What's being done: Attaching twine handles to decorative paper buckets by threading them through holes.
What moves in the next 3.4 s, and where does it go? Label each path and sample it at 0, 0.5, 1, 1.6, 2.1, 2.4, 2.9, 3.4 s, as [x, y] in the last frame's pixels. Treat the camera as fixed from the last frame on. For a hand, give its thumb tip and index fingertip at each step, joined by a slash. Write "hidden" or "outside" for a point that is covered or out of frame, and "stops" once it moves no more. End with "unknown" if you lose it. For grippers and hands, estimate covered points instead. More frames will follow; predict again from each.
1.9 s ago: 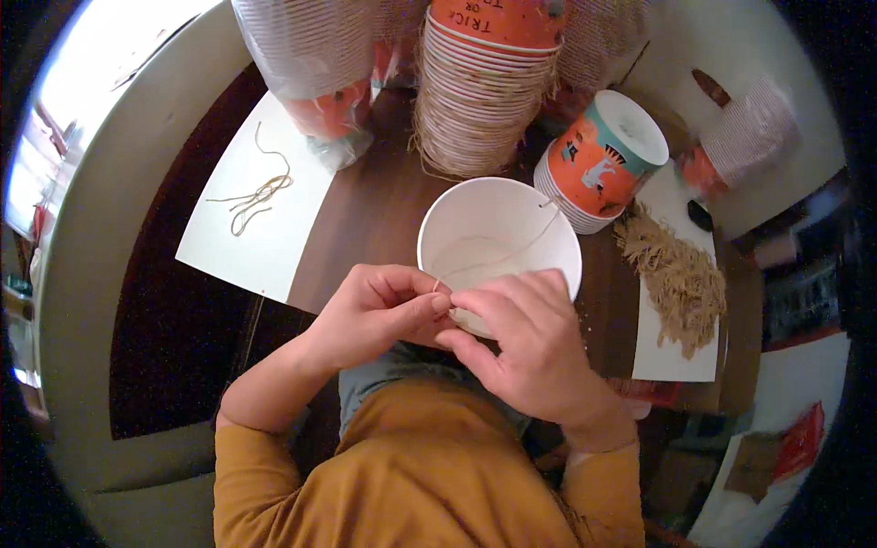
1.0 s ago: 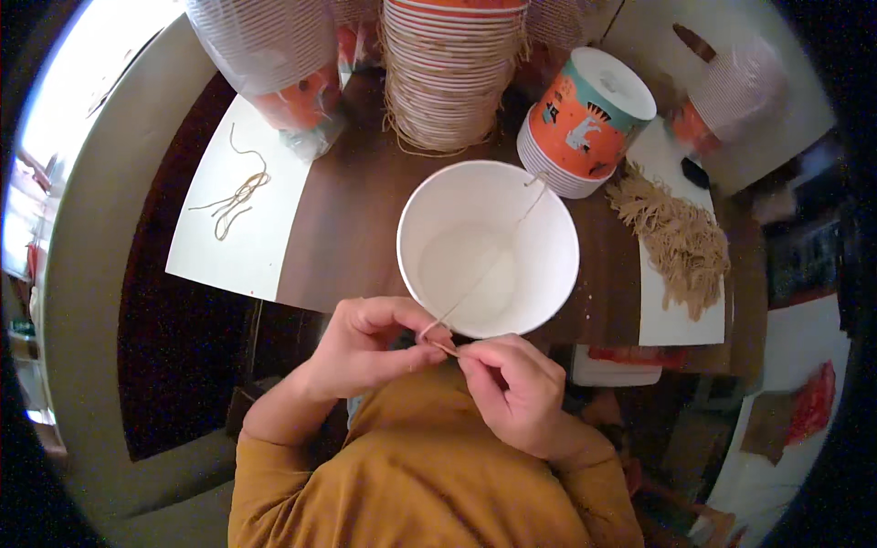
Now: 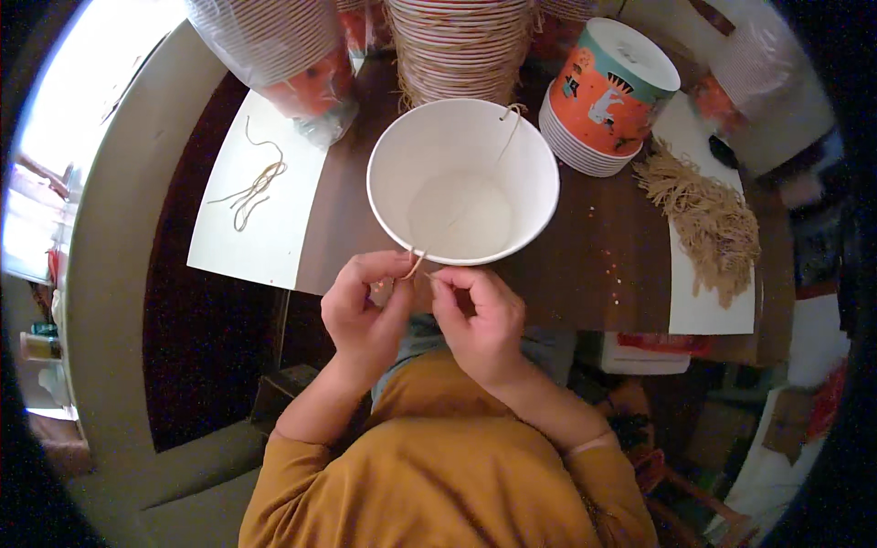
orange paper bucket with white interior: [462, 182] [444, 167] [397, 164] stops
piece of brown twine: [449, 227] [437, 220] [410, 211] [399, 207] [395, 210] [395, 209] [408, 204] [387, 204]
left hand: [407, 276]/[402, 268] [399, 254]/[398, 251] [396, 257]/[387, 254] [399, 258]/[393, 248] [397, 262]/[397, 259] [404, 267]/[399, 249] [402, 270]/[385, 254] [387, 273]/[397, 247]
right hand: [434, 287]/[439, 275] [438, 259]/[438, 246] [420, 248]/[404, 246] [422, 245]/[410, 243] [422, 252]/[419, 246] stops

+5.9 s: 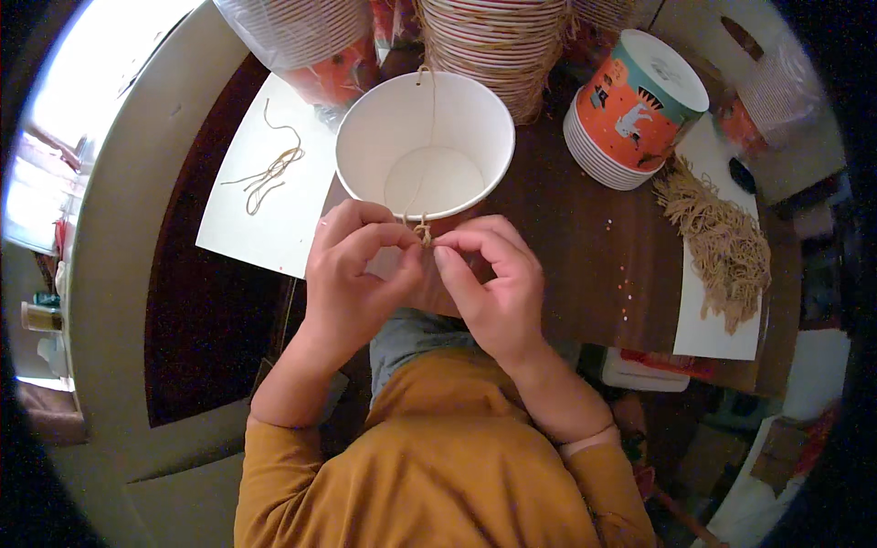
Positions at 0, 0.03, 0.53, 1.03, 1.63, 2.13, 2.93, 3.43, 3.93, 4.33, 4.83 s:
piece of brown twine: [417, 195] [418, 195] [417, 193] [422, 194] [418, 187] [421, 187] [409, 183] [424, 187] [409, 189] [396, 190] [393, 185]
left hand: [409, 250]/[405, 240] [410, 251]/[406, 240] [416, 257]/[410, 243] [404, 258]/[395, 253] [411, 265]/[408, 236] [405, 255]/[420, 222] [413, 250]/[424, 217] [432, 253]/[428, 236] [416, 247]/[414, 238] [410, 249]/[409, 244] [402, 243]/[411, 228]
right hand: [444, 251]/[448, 242] [442, 251]/[446, 242] [433, 250]/[435, 238] [436, 247]/[437, 237] [444, 223]/[426, 229] [450, 227]/[434, 223] [453, 221]/[433, 221] [459, 225]/[445, 233] [469, 221]/[455, 220] [472, 215]/[458, 221] [482, 205]/[469, 215]

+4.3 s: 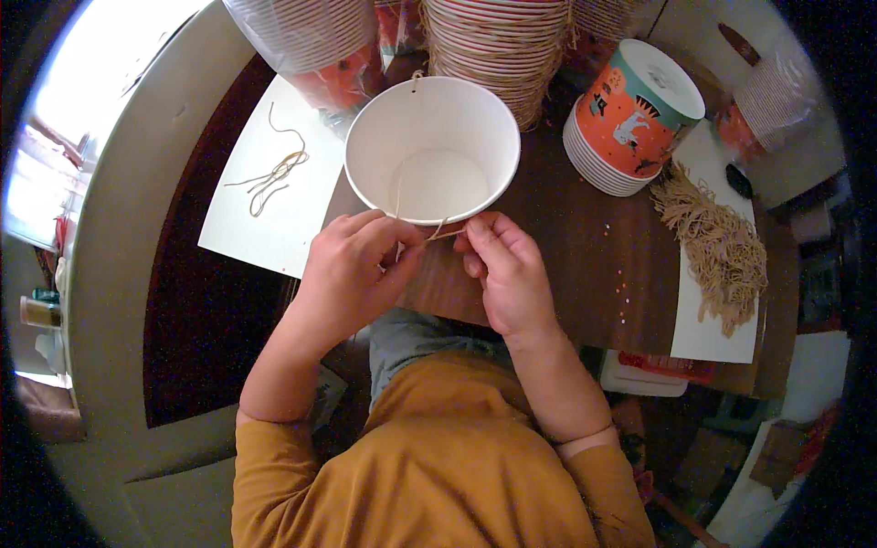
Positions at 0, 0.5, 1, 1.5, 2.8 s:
orange paper bucket with white interior: [433, 153] [433, 148] [426, 151] [407, 156] [390, 121]
piece of brown twine: [399, 195] [396, 189] [407, 169] [385, 160] [460, 263]
left hand: [412, 251]/[411, 247] [404, 246]/[413, 231] [413, 238]/[408, 229] [397, 242]/[385, 240] [276, 172]/[346, 129]
right hand: [473, 219]/[459, 225] [483, 210]/[470, 219] [441, 240]/[443, 223] [465, 240]/[458, 223] [526, 65]/[506, 30]

